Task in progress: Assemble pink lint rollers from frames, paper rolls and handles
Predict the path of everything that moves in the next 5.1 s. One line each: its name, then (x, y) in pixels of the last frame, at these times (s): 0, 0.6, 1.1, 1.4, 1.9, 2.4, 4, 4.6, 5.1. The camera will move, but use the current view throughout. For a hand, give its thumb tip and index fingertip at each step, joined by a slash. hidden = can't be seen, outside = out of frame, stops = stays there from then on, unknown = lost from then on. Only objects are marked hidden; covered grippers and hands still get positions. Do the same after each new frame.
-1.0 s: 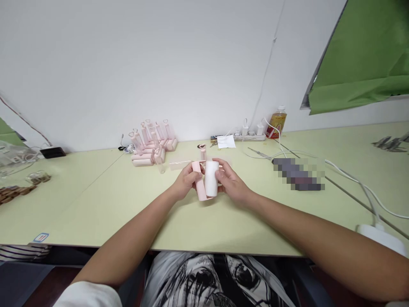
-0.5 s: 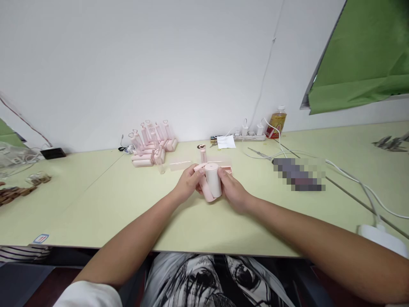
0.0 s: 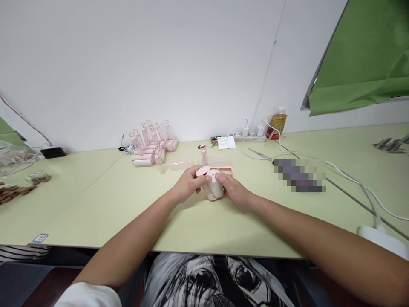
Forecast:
pink lint roller frame with white paper roll: (212, 184) (218, 194) (218, 195) (219, 194) (219, 193) (219, 186) (215, 183) (215, 187) (215, 188)
left hand: (213, 177)/(207, 176) (213, 182)/(206, 188) (216, 183)/(206, 182) (216, 183)/(206, 179) (217, 181)/(204, 180) (210, 175)/(210, 179) (172, 152)/(167, 150) (167, 155)/(154, 148) (166, 154)/(155, 148)
right hand: (214, 172)/(202, 178) (209, 188)/(215, 193) (208, 187)/(218, 197) (208, 186)/(218, 197) (209, 185)/(219, 197) (211, 184)/(218, 190) (213, 190)/(210, 176) (212, 191)/(212, 183) (212, 192)/(211, 184)

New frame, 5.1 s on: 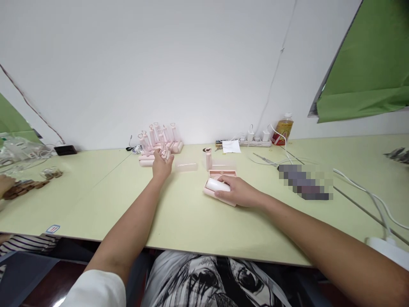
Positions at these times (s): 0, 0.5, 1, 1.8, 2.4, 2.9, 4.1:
pink lint roller frame with white paper roll: (219, 190) (218, 190) (217, 189) (213, 205) (215, 199) (228, 176) (222, 201)
clear roller handle with pink loop: (165, 156) (165, 156) (172, 167) (203, 176) (204, 176) (199, 175) (210, 178)
left hand: (172, 155)/(161, 149) (168, 154)/(165, 153) (169, 149)/(170, 155) (205, 161)/(203, 169) (213, 177)/(203, 179) (204, 170)/(199, 169) (213, 178)/(207, 181)
right hand: (216, 193)/(214, 186) (215, 193)/(214, 185) (213, 188)/(212, 184) (220, 215)/(208, 207) (222, 209)/(212, 202) (228, 176)/(222, 174) (217, 190)/(215, 180)

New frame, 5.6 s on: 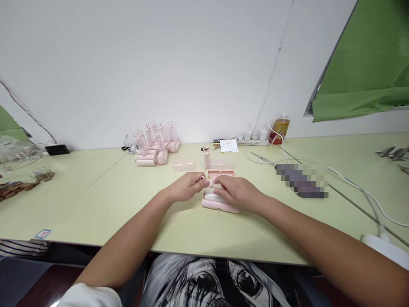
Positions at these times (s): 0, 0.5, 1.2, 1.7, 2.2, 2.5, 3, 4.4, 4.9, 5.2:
pink lint roller frame with white paper roll: (220, 201) (220, 201) (220, 201) (220, 201) (218, 191) (231, 173) (229, 178) (225, 185) (226, 180) (251, 157)
clear roller handle with pink loop: (210, 182) (209, 183) (208, 174) (215, 180) (206, 175) (208, 176) (211, 180) (210, 187) (210, 181) (191, 167)
left hand: (211, 181)/(202, 189) (212, 181)/(202, 189) (198, 167)/(192, 177) (212, 185)/(213, 176) (207, 176)/(208, 174) (207, 178)/(209, 175) (211, 183)/(213, 183) (214, 185)/(206, 196) (212, 180)/(207, 191) (191, 165)/(192, 175)
right hand: (216, 190)/(215, 186) (217, 190)/(215, 187) (216, 181)/(212, 174) (219, 175)/(211, 177) (216, 197)/(210, 184) (227, 168)/(223, 165) (225, 171)/(221, 168) (219, 178)/(217, 175) (220, 173)/(221, 168) (243, 152)/(245, 151)

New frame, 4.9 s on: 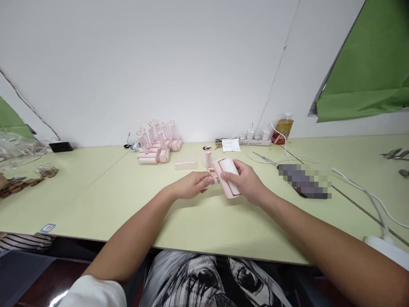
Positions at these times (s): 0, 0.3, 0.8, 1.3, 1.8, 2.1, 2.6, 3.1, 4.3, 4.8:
pink lint roller frame with white paper roll: (228, 178) (254, 156) (232, 175) (227, 182) (225, 182) (226, 189) (228, 182) (259, 153) (228, 187) (234, 180)
clear roller handle with pink loop: (212, 179) (194, 164) (211, 180) (211, 184) (209, 184) (212, 187) (213, 184) (194, 168) (212, 187) (215, 182)
left hand: (214, 178)/(209, 189) (193, 162)/(194, 173) (212, 178)/(208, 190) (215, 182)/(206, 192) (213, 182)/(205, 192) (218, 188)/(215, 195) (218, 183)/(211, 192) (199, 168)/(195, 179) (216, 185)/(210, 195) (216, 190)/(219, 186)
right hand: (222, 171)/(224, 166) (246, 150)/(247, 149) (225, 169)/(226, 167) (221, 173)/(220, 172) (256, 145)/(243, 149) (227, 165)/(218, 165) (224, 173)/(220, 167) (248, 151)/(250, 151) (223, 179)/(222, 175) (231, 175)/(225, 164)

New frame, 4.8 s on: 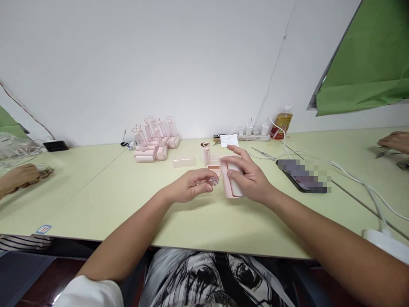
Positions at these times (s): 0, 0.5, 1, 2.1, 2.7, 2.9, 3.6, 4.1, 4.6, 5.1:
pink lint roller frame with white paper roll: (232, 177) (230, 183) (228, 196) (228, 197) (230, 191) (230, 194) (227, 198) (230, 184) (226, 188) (227, 181)
clear roller handle with pink loop: (213, 180) (212, 179) (211, 181) (211, 181) (209, 183) (209, 185) (208, 190) (211, 185) (210, 190) (210, 182)
left hand: (214, 188)/(217, 184) (215, 190)/(216, 182) (212, 185)/(213, 177) (214, 185)/(212, 176) (210, 189)/(210, 187) (211, 193)/(210, 190) (212, 195)/(204, 195) (212, 192)/(211, 192) (214, 194)/(211, 196) (213, 187)/(208, 189)
right hand: (229, 173)/(223, 161) (221, 183)/(218, 186) (216, 182)/(212, 188) (216, 183)/(216, 184) (217, 185)/(212, 186) (215, 189)/(211, 190) (216, 192)/(209, 194) (225, 177)/(221, 158) (221, 181)/(217, 163) (222, 175)/(221, 156)

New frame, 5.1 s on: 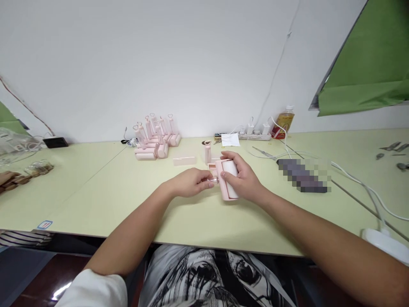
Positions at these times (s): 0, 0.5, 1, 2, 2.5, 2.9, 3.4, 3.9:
pink lint roller frame with white paper roll: (228, 180) (236, 173) (249, 164) (218, 173) (223, 162) (220, 166) (216, 171) (166, 153)
clear roller handle with pink loop: (211, 180) (207, 176) (221, 144) (247, 153) (262, 159) (255, 163) (247, 165) (172, 132)
translucent pink roller cover: (185, 160) (189, 161) (185, 158) (198, 159) (204, 165) (206, 166) (210, 170) (164, 154)
left hand: (214, 185)/(209, 188) (187, 163)/(186, 150) (189, 158)/(185, 152) (203, 158)/(206, 154) (208, 161)/(213, 164) (211, 165)/(216, 165) (221, 187)/(213, 155) (174, 152)/(167, 148)
right hand: (223, 174)/(222, 155) (230, 167)/(232, 149) (251, 148)/(255, 147) (221, 175)/(221, 166) (231, 162)/(235, 161) (225, 167)/(230, 165) (219, 168)/(219, 171) (212, 185)/(207, 174)

